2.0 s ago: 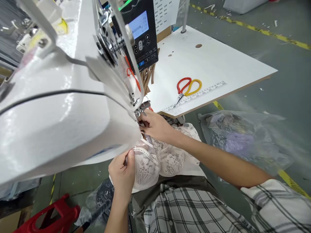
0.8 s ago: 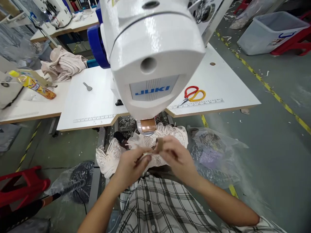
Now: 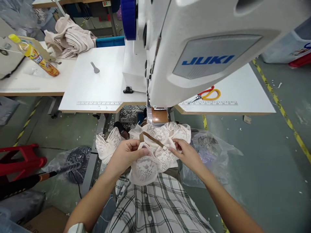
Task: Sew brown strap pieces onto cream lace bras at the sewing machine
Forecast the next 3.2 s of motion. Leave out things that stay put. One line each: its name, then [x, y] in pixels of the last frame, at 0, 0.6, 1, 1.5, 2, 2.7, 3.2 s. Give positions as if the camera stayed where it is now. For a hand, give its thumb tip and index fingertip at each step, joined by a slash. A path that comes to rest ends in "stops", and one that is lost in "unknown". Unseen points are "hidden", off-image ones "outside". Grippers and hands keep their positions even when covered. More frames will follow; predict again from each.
cream lace bra: [148, 164] [167, 170] [171, 160] [168, 155] [165, 165] [169, 159] [174, 151]
brown strap piece: hidden hidden hidden [200, 68] [183, 129] [174, 123] [178, 124]
left hand: [150, 151]/[150, 152] [165, 154]/[164, 153] [169, 137]/[166, 141] [166, 132]/[161, 138] [168, 139]/[159, 151] [168, 141]/[158, 152] [169, 142]/[166, 149]
right hand: [170, 147]/[171, 144] [172, 147]/[165, 151] [191, 57]/[192, 60] [196, 81]/[190, 87] [175, 142]/[164, 140] [174, 129]/[167, 132] [173, 133]/[169, 136]

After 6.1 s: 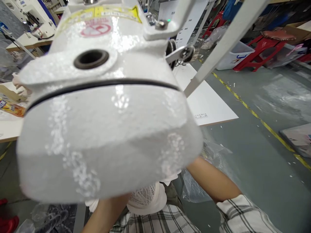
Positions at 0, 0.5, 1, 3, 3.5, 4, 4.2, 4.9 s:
cream lace bra: [147, 197] [148, 185] [148, 180] [158, 179] [157, 177] [157, 174] [151, 173] [147, 173]
left hand: [134, 161]/[136, 151] [133, 163]/[137, 155] [133, 164]/[136, 156] [145, 169]/[145, 151] [146, 168]/[145, 151] [144, 169]/[146, 155] [139, 170]/[133, 155] [127, 160]/[127, 158]

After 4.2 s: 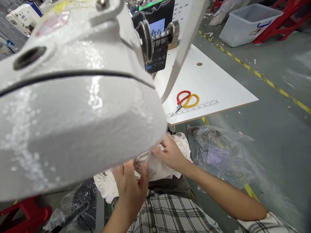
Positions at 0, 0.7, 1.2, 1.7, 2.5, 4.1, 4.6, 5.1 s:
cream lace bra: [155, 166] [153, 167] [153, 168] [176, 194] [167, 200] [193, 206] [158, 166] [174, 152]
cream lace bra: [105, 184] [105, 184] [105, 184] [105, 184] [105, 184] [105, 184] [105, 184] [135, 172]
brown strap piece: hidden hidden hidden [160, 155] [132, 211] [195, 171] hidden hidden
left hand: [143, 164]/[136, 151] [130, 155]/[132, 153] [126, 155]/[128, 153] [146, 170]/[153, 167] [121, 231]/outside [125, 179]/[126, 171] [136, 176]/[137, 165] [99, 190]/[96, 191]
right hand: [149, 146]/[150, 142] [148, 150]/[150, 146] [143, 150]/[148, 140] [168, 170]/[160, 165] [174, 191]/[175, 195] outside/[249, 166] [181, 152]/[183, 138] [137, 150]/[136, 146]

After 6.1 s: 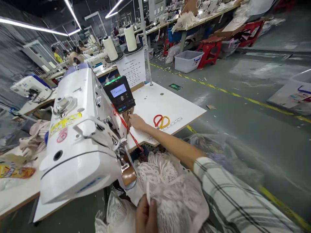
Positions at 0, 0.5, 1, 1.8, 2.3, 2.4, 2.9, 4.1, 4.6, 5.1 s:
cream lace bra: [168, 204] [160, 210] [153, 216] [159, 223] [164, 225] [165, 227] [144, 200] [135, 206] [135, 205] [137, 202]
bunch of brown strap pieces: [127, 118] [138, 119] [139, 119] [138, 123] stops
brown strap piece: hidden hidden hidden [154, 131] [156, 195] [153, 196] [142, 163] hidden hidden hidden
right hand: [130, 121]/[128, 118] [138, 116]/[136, 115] [142, 109]/[144, 111] [154, 129]/[157, 132] [149, 161]/[155, 180] [148, 166]/[152, 184] [139, 164]/[141, 165] unknown

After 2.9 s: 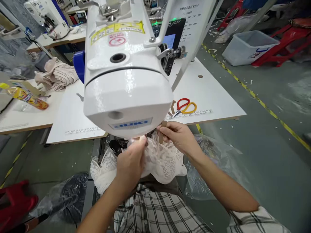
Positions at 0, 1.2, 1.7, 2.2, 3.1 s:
cream lace bra: [158, 162] [145, 163] [146, 163] [149, 161] [150, 159]
left hand: [145, 150]/[150, 141] [138, 144]/[142, 139] [139, 144]/[143, 138] [139, 145]/[143, 141] [136, 147]/[139, 143]

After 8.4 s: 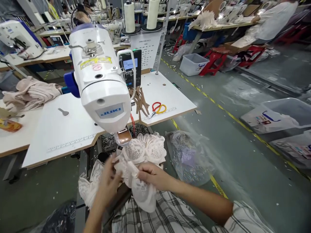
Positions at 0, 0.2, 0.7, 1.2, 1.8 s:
cream lace bra: [140, 184] [142, 178] [137, 171] [134, 178] [133, 170]
brown strap piece: hidden hidden [142, 112] [140, 143] [139, 142]
left hand: [117, 168]/[113, 163] [135, 163]/[136, 173] [128, 154]/[129, 165] [131, 158]/[129, 171] [129, 158]/[124, 172]
right hand: [140, 174]/[142, 180] [137, 142]/[141, 145] [139, 120]/[137, 121] [139, 152]/[132, 152] [136, 149]/[136, 151]

